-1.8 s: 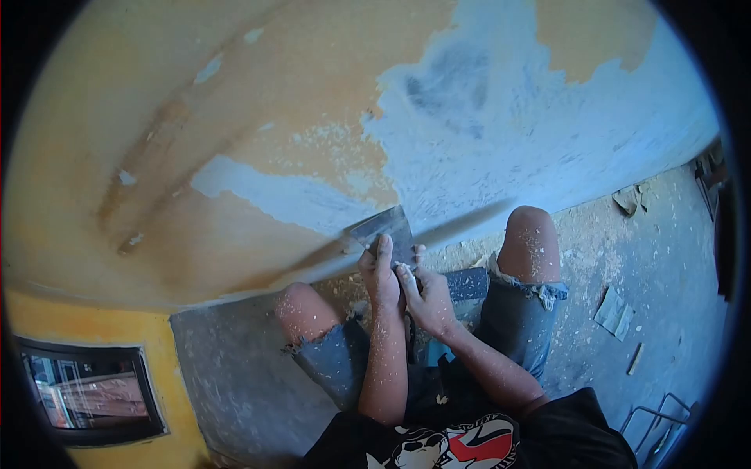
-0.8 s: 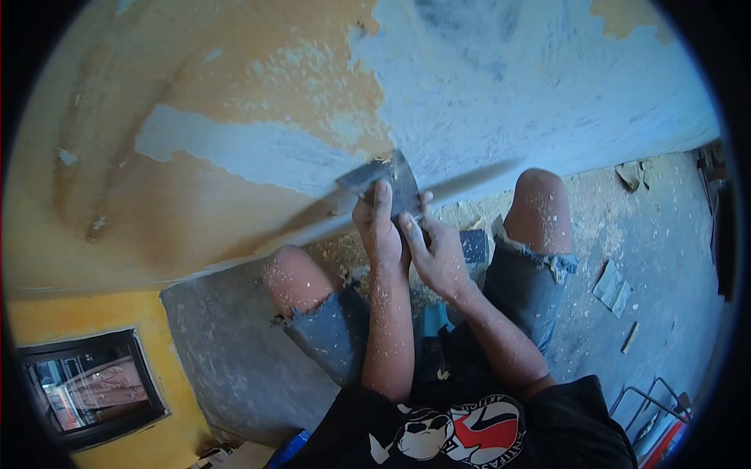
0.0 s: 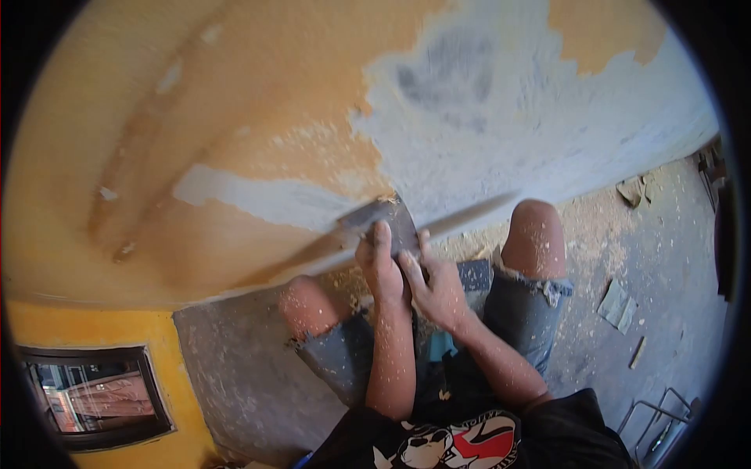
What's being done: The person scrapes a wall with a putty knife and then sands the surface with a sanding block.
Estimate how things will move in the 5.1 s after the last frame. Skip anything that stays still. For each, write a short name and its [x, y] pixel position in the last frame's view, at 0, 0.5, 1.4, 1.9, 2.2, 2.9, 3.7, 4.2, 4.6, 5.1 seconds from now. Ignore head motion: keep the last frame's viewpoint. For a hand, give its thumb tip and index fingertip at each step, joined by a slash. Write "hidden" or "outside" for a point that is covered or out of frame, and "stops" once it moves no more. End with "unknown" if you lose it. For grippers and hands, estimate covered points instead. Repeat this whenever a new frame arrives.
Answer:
metal putty knife: [398, 234] [399, 238] [387, 212] [401, 230] [395, 241] [398, 231] [375, 211] [378, 218] [387, 216] [395, 219]
left hand: [375, 223]/[388, 221] [378, 238]/[390, 233] [359, 204]/[379, 199] [380, 215]/[398, 216] [374, 232]/[391, 223] [380, 227]/[397, 225] [343, 214]/[366, 200] [350, 211]/[375, 206] [363, 216]/[379, 212] [374, 204]/[395, 206]
right hand: [407, 260]/[411, 263] [412, 270]/[420, 277] [400, 250]/[411, 219] [414, 257]/[419, 252] [410, 279]/[413, 264] [408, 270]/[413, 266] [389, 270]/[408, 231] [393, 267]/[398, 262] [399, 263]/[403, 264] [405, 261]/[414, 273]

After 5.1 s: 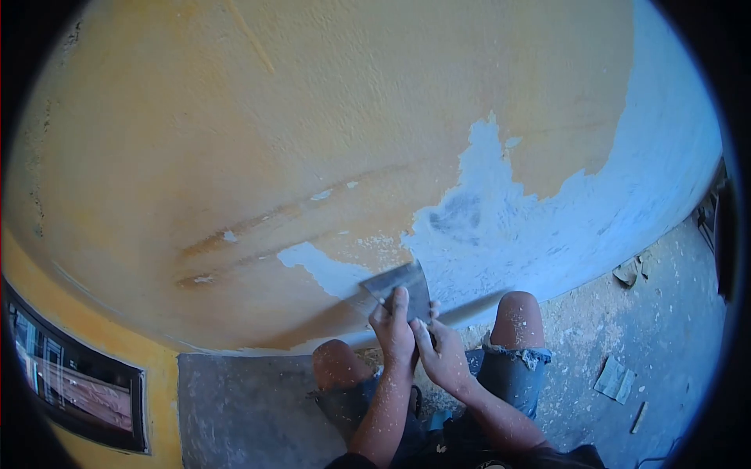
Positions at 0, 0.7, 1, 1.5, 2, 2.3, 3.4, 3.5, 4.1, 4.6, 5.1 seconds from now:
metal putty knife: [413, 297] [401, 256] [412, 332] [405, 321] [406, 315] [403, 318] [408, 316] [408, 314] [404, 320] [395, 291] [404, 316]
left hand: [401, 285]/[414, 288] [386, 248]/[402, 247] [398, 327]/[407, 321] [393, 313]/[401, 314] [394, 302]/[403, 304] [390, 311]/[401, 312] [398, 304]/[406, 309] [398, 302]/[405, 309] [392, 313]/[402, 314] [377, 278]/[392, 281] [391, 306]/[399, 309]
right hand: [417, 323]/[422, 335] [410, 294]/[416, 309] [419, 350]/[421, 360] [408, 337]/[411, 347] [408, 330]/[408, 344] [405, 336]/[405, 344] [410, 336]/[414, 348] [410, 334]/[414, 347] [408, 339]/[412, 352] [397, 316]/[402, 329] [407, 331]/[410, 347]

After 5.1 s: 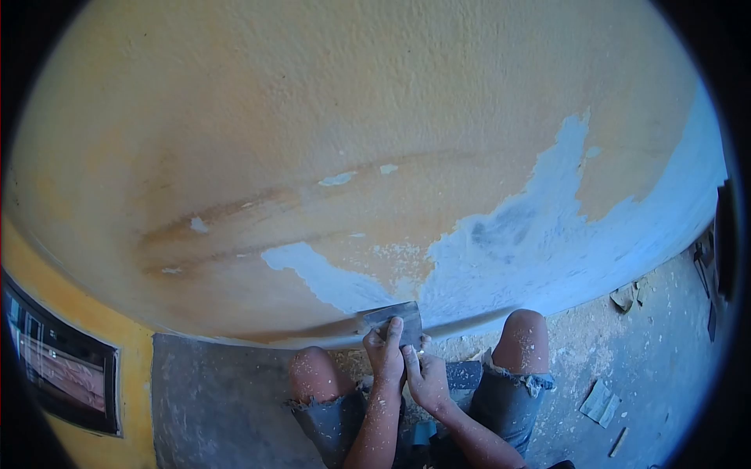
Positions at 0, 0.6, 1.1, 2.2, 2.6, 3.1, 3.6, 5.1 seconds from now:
metal putty knife: [406, 331] [403, 332] [402, 331] [412, 352] [437, 334] stops
left hand: [393, 318]/[401, 322] [389, 324]/[398, 326] [392, 318]/[399, 321] [392, 341]/[409, 331] [421, 324]/[441, 321] [427, 324]/[445, 323] [423, 325]/[444, 319] [419, 331]/[441, 326]
right hand: [409, 349]/[409, 365] [405, 357]/[409, 375] [401, 352]/[402, 373] [418, 404]/[420, 400] [457, 375]/[455, 354] [465, 362]/[462, 338] [470, 356]/[463, 339] [462, 353]/[458, 337]

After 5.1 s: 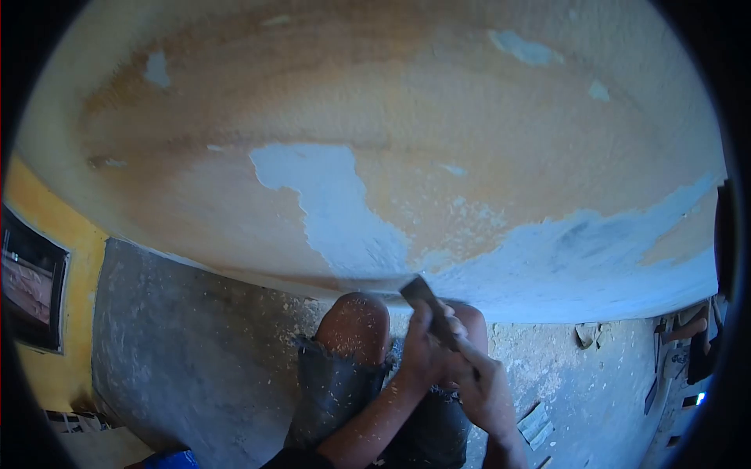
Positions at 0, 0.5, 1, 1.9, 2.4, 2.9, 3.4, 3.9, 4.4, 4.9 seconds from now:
metal putty knife: [438, 320] [438, 320] [415, 311] [449, 320] [432, 312] [423, 309] [427, 312] [423, 311] [438, 312] [441, 315]
left hand: [409, 310]/[438, 312] [414, 308]/[438, 313] [382, 296]/[411, 299] [423, 308]/[453, 313] [403, 304]/[433, 303] [389, 294]/[416, 293] [395, 297]/[422, 300] [397, 291]/[427, 286] [409, 296]/[439, 294] [404, 297]/[436, 301]
right hand: [459, 354]/[457, 333] [457, 364]/[453, 340] [438, 354]/[433, 329] [475, 370]/[474, 338] [459, 358]/[450, 332] [452, 348]/[446, 316] [449, 359]/[445, 331] [452, 355]/[445, 334] [463, 361]/[458, 340] [459, 359]/[451, 342]

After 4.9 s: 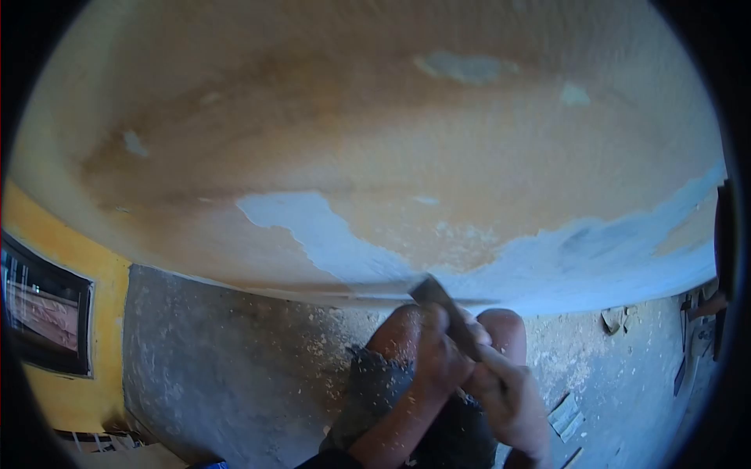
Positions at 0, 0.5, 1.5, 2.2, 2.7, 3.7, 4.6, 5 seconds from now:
metal putty knife: [456, 325] [456, 329] [490, 328] [453, 323] [464, 326] [483, 324] [416, 414] [598, 413]
left hand: [419, 309]/[450, 311] [423, 314]/[451, 310] [451, 313]/[483, 308] [415, 305]/[446, 305] [423, 308]/[451, 302] [420, 306]/[457, 300] [376, 395]/[406, 367] [264, 377]/[250, 344]
right hand: [474, 369]/[467, 351] [482, 373]/[476, 347] [516, 375]/[510, 352] [485, 370]/[476, 348] [500, 367]/[495, 344] [504, 370]/[495, 352] [451, 467]/[451, 420] [578, 451]/[591, 426]

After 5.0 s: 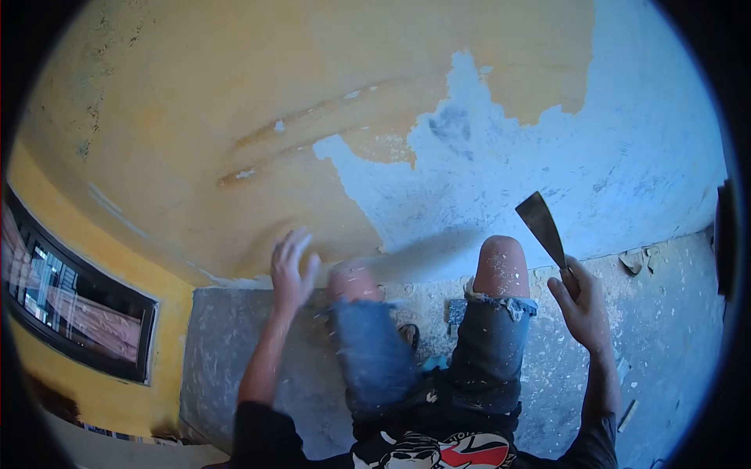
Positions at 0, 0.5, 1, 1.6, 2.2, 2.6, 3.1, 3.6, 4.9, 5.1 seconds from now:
metal putty knife: [549, 242] [550, 264] [557, 304] [495, 276] [411, 244] [412, 236] [401, 228] [410, 210] [407, 201] [408, 199]
left hand: [319, 267]/[312, 250] [331, 340]/[338, 318] [475, 340]/[490, 315] [449, 272]/[462, 267] [405, 230]/[414, 231] [405, 220]/[412, 222] [393, 208]/[401, 208] [405, 188]/[412, 190] [402, 182]/[408, 183] [402, 180]/[408, 183]
right hand: [552, 281]/[557, 263] [552, 298]/[558, 282] [558, 333]/[553, 319] [493, 314]/[506, 286] [419, 260]/[418, 273] [417, 252]/[415, 266] [409, 246]/[409, 259] [419, 227]/[415, 248] stops

